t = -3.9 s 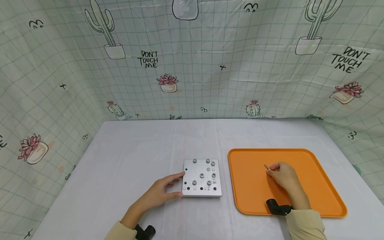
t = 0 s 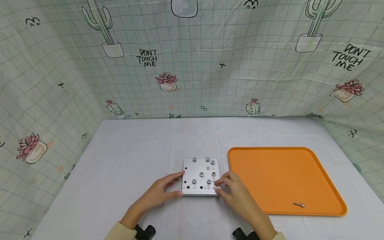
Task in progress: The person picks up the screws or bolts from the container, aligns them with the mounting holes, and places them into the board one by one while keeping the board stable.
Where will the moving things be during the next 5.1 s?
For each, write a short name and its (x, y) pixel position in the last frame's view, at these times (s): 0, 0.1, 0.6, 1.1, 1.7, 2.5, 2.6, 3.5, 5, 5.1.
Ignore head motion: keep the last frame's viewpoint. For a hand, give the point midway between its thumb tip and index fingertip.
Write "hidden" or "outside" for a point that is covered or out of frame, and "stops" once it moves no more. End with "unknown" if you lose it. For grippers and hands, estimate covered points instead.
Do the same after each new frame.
small silver screw: (299, 205) (299, 205) (299, 205) (299, 205) (299, 205) (296, 202) (297, 201) (256, 176) (211, 184) (209, 184)
right hand: (217, 187) (220, 186) (248, 180) (272, 182) (295, 194) (299, 202) (299, 202) (260, 177) (216, 184) (214, 184)

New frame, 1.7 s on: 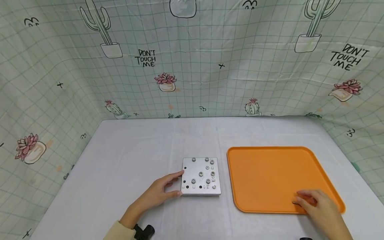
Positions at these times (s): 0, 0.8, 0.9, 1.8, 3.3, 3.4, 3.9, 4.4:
small silver screw: (297, 203) (296, 202) (297, 201) (256, 176) (212, 185) (210, 186) (205, 187) (201, 187)
right hand: (295, 194) (298, 202) (298, 202) (260, 177) (217, 185) (215, 185) (210, 185) (206, 184)

